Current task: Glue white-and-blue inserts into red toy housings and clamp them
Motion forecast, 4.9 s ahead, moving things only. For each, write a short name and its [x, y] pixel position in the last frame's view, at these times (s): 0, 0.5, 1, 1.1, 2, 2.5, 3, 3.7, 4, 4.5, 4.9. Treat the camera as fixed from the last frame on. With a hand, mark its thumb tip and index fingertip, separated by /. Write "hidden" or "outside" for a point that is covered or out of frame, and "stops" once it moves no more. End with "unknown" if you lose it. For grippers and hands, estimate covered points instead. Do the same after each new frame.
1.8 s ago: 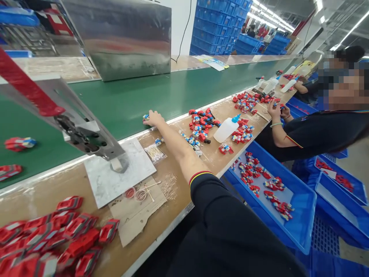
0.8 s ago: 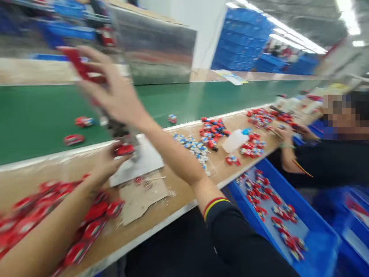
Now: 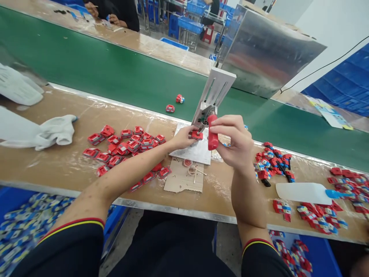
red toy housing: [170, 109] [170, 109] [170, 109] [170, 109] [170, 109] [205, 130] [243, 155] [175, 166] [177, 170] stops
red clamp lever: [213, 132] [216, 134] [214, 137] [211, 139] [201, 135] stops
left hand: [197, 141]/[201, 132] [196, 139]/[202, 131] [197, 139]/[202, 132] [196, 140]/[202, 132] [196, 140]/[199, 134] [199, 140]/[197, 137] [186, 172]/[187, 160] [182, 172]/[178, 161] [184, 178]/[179, 167] [182, 179]/[184, 169] [183, 182]/[185, 170]
right hand: [211, 133]/[205, 132] [211, 136]/[206, 133] [208, 140]/[203, 140] [209, 144]/[204, 144] [201, 141]/[207, 151] [202, 98]/[205, 95] [231, 157]/[232, 146] [194, 171]/[191, 172] [191, 170]/[189, 172] [194, 169]/[192, 170] [196, 168]/[198, 169]

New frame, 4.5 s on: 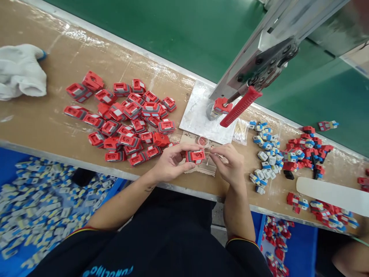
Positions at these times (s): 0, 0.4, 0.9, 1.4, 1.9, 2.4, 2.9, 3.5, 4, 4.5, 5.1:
cotton swab: [209, 152] [209, 160] [206, 160] [204, 159] [203, 161] [206, 161] [205, 164] [205, 167] [206, 165] [209, 153] [214, 159]
left hand: [197, 166]/[200, 152] [197, 171]/[202, 157] [196, 170]/[201, 156] [196, 171]/[201, 156] [198, 171]/[200, 157] [198, 170]/[200, 158] [197, 170]/[199, 159] [197, 171]/[199, 160] [197, 172]/[199, 160] [195, 168]/[197, 159] [196, 169]/[197, 158]
right hand: [212, 153]/[210, 155] [221, 160]/[221, 159] [214, 160]/[216, 160] [213, 161]/[216, 161] [211, 164]/[213, 165] [210, 163]/[211, 164] [211, 166]/[211, 167] [212, 167]/[213, 168] [211, 165]/[212, 166] [214, 153]/[210, 155] [223, 159]/[226, 160]

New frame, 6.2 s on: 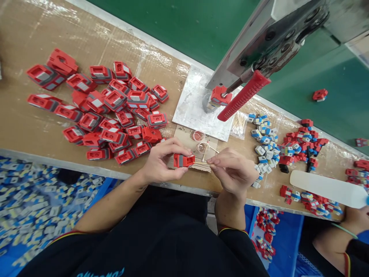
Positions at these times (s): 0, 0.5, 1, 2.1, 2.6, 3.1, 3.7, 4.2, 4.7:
red toy housing: [184, 161] [186, 161] [184, 161] [186, 147] [169, 159] [205, 176] [197, 182] [199, 182] [193, 180]
white-and-blue insert: hidden hidden hidden hidden [261, 150] [252, 199] [210, 185] [209, 188] [196, 188]
cotton swab: [201, 163] [198, 163] [202, 164] [211, 150] hidden hidden hidden hidden hidden
left hand: [190, 167]/[192, 157] [191, 168]/[193, 158] [190, 168]/[193, 158] [182, 159]/[181, 143] [162, 164]/[155, 154] [198, 183]/[203, 167] [194, 194]/[201, 170] [188, 197]/[201, 175] [197, 202]/[199, 179]
right hand: [208, 161]/[209, 163] [206, 165]/[206, 168] [210, 163]/[208, 167] [215, 151]/[213, 153] [260, 154]/[259, 149] [248, 205]/[265, 198] [202, 190]/[212, 199] [194, 191]/[213, 190] [192, 198]/[200, 194]

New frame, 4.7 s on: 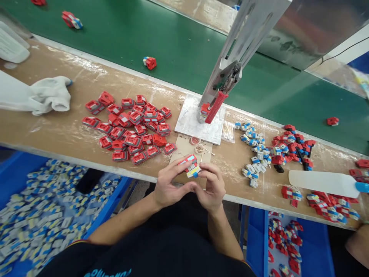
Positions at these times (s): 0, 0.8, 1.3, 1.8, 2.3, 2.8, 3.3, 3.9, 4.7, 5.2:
red toy with white-and-blue insert: [206, 109] [206, 109] [206, 109] [209, 110] [239, 100] [252, 102] stops
red toy housing: [190, 163] [150, 139] [130, 133] [150, 131] [181, 104] [208, 106] [208, 109] stops
white-and-blue insert: [193, 172] [146, 148] [134, 145] [161, 141] hidden hidden hidden hidden hidden hidden
red toy housing: [169, 148] [169, 148] [169, 148] [169, 148] [169, 148] [169, 148] [169, 148] [169, 148] [182, 135] [183, 148]
red clamp lever: [216, 108] [216, 108] outside outside outside outside [227, 98] [215, 106] stops
left hand: [195, 184]/[194, 161] [141, 151]/[145, 133] [125, 150]/[122, 133] [149, 139]/[143, 134] [184, 114]/[183, 100] [208, 115]/[211, 104] [210, 117]/[211, 106] [194, 112]/[199, 97] [185, 137]/[182, 129] [189, 150]/[183, 138]
right hand: [191, 181]/[196, 176] [216, 144]/[218, 129] outside [206, 113]/[212, 111] [238, 90]/[241, 91] [331, 3]/outside [305, 111]/[240, 90] [205, 134]/[204, 135] [201, 150]/[200, 147] [198, 149]/[195, 151]

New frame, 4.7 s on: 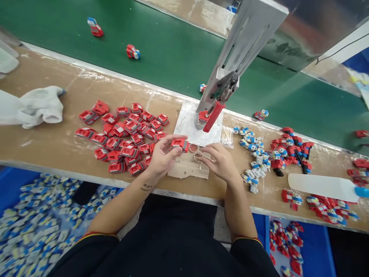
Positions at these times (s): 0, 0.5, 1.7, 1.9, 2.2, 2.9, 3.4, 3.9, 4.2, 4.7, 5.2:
red toy housing: [180, 145] [182, 157] [185, 160] [185, 161] [185, 161] [184, 164] [182, 166] stops
cotton swab: [199, 155] [196, 156] [186, 158] [186, 157] [186, 156] [190, 158] [189, 160] [192, 159] stops
left hand: [183, 149]/[180, 139] [188, 161]/[181, 147] [190, 164]/[185, 155] [190, 165]/[185, 154] [190, 164]/[185, 155] [190, 163]/[186, 155] [191, 164]/[187, 156] [191, 163]/[187, 156] [191, 165]/[188, 156] [192, 166]/[188, 157] [193, 168]/[188, 158]
right hand: [200, 159]/[199, 155] [196, 157]/[194, 159] [193, 157]/[193, 157] [192, 157]/[193, 156] [193, 157]/[192, 157] [195, 157]/[193, 157] [194, 159]/[190, 158] [197, 156]/[193, 158] [198, 157]/[194, 160] [199, 156]/[195, 155] [201, 157]/[197, 157]

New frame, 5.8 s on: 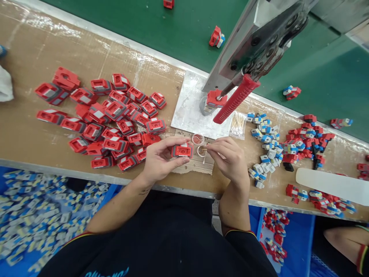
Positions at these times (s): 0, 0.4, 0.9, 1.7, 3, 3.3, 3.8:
red toy housing: [183, 151] [186, 157] [186, 158] [186, 159] [187, 160] [188, 160] [185, 155]
cotton swab: [204, 148] [201, 160] [198, 158] [199, 157] [202, 158] [197, 160] [203, 152]
left hand: [191, 161]/[187, 143] [195, 164]/[196, 148] [194, 164]/[197, 151] [195, 164]/[197, 152] [196, 164]/[198, 153] [196, 166]/[197, 154] [191, 164]/[189, 150]
right hand: [207, 148]/[203, 150] [212, 160]/[210, 162] [205, 157]/[201, 160] [207, 158]/[201, 159] [209, 158]/[203, 159] [206, 164]/[199, 165] [204, 157]/[202, 151]

